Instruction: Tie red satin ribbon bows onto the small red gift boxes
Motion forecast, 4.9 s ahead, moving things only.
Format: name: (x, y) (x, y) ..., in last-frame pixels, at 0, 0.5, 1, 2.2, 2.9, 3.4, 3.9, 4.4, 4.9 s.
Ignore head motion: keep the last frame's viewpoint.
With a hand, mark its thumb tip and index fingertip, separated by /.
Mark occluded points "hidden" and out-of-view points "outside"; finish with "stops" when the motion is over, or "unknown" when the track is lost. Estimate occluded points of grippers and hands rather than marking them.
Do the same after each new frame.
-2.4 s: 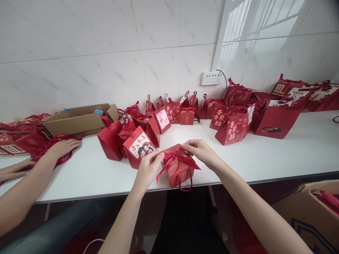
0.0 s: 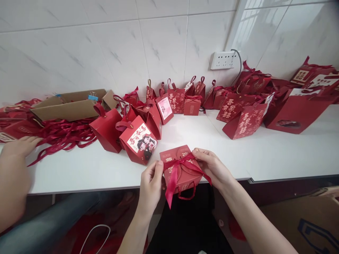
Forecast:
small red gift box with satin bow and cord handle: (181, 169) (180, 169) (182, 170) (184, 170) (184, 169) (186, 171) (188, 174) (213, 182) (270, 210)
left hand: (163, 161)/(163, 174) (165, 159)/(157, 174) (179, 167)/(174, 187) (167, 157)/(162, 169) (159, 156)/(158, 165) (180, 160)/(183, 160) (169, 162)/(165, 158) (233, 227)/(241, 236) (231, 192)/(218, 202)
right hand: (191, 151)/(200, 160) (199, 171)/(196, 145) (189, 184)/(191, 141) (196, 151)/(203, 164) (213, 141)/(209, 152) (191, 184)/(194, 157) (194, 191)/(200, 146) (215, 198)/(258, 165) (264, 233)/outside

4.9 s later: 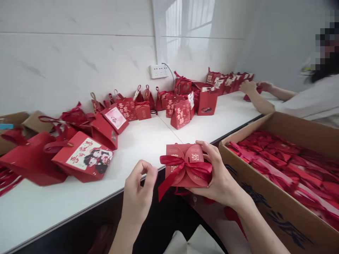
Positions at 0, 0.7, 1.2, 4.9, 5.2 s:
small red gift box with satin bow and cord handle: (186, 167) (289, 182) outside hidden hidden
left hand: (158, 165)/(155, 178) (253, 216)/(241, 229) (243, 224)/(235, 227) unknown
right hand: (188, 183)/(201, 143) (290, 199)/outside outside (171, 96)/(166, 97) (182, 112)/(178, 110)

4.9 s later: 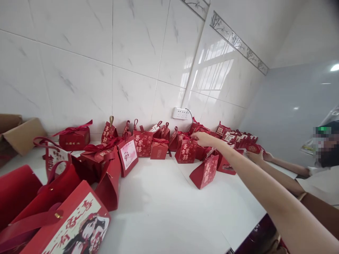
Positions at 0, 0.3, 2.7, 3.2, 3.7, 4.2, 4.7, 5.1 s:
red triangular gift box with gold floral print: (205, 171) (203, 173) (189, 154) stops
small red gift box with satin bow and gold label: hidden hidden (175, 214) outside outside outside outside outside
right hand: (199, 144)/(191, 142) (210, 167)/(204, 162) (195, 228)/(165, 183) outside/(170, 213) (207, 231)/(199, 219) (209, 250)/outside (213, 226)/outside (187, 227)/(199, 245)

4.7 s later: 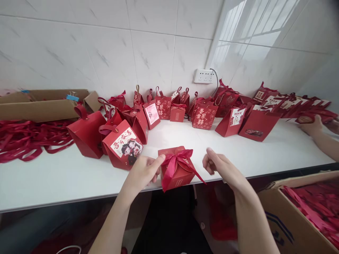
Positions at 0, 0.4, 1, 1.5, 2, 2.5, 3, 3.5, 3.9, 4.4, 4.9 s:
left hand: (165, 155)/(156, 174) (163, 155)/(158, 167) (162, 156)/(159, 168) (168, 154)/(165, 155) (170, 156)/(180, 156) (168, 157)/(180, 163) (168, 156)/(180, 157) (167, 151)/(156, 164) (162, 153)/(157, 164) (162, 155)/(158, 168) (165, 154)/(160, 165)
right hand: (202, 150)/(203, 172) (184, 149)/(192, 160) (192, 152)/(194, 162) (169, 176)/(167, 165) (177, 176)/(170, 179) (178, 179)/(172, 183) (199, 184)/(191, 185) (185, 142)/(198, 155) (189, 151)/(192, 159) (194, 153)/(194, 160) (166, 182)/(167, 169)

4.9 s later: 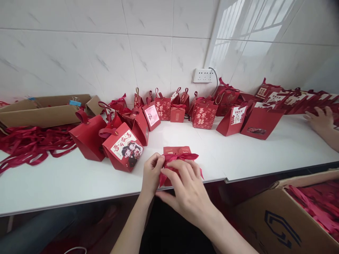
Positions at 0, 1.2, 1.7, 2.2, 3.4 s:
left hand: (164, 155)/(160, 167) (164, 156)/(159, 168) (163, 157)/(159, 168) (181, 167)/(183, 165) (229, 243)/(232, 249)
right hand: (164, 184)/(166, 171) (191, 146)/(204, 161) (192, 150)/(197, 160) (182, 180)/(192, 146) unknown

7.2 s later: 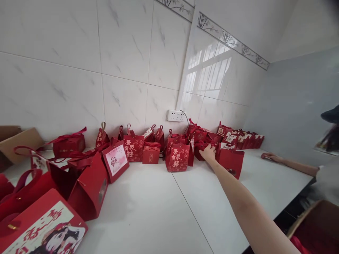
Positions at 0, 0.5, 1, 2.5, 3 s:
small red gift box with satin bow and long cord handles: (203, 151) (204, 155) (158, 221) outside outside
right hand: (200, 150)/(207, 145) (200, 154)/(211, 148) (171, 245)/(167, 189) (174, 233)/(180, 249) outside

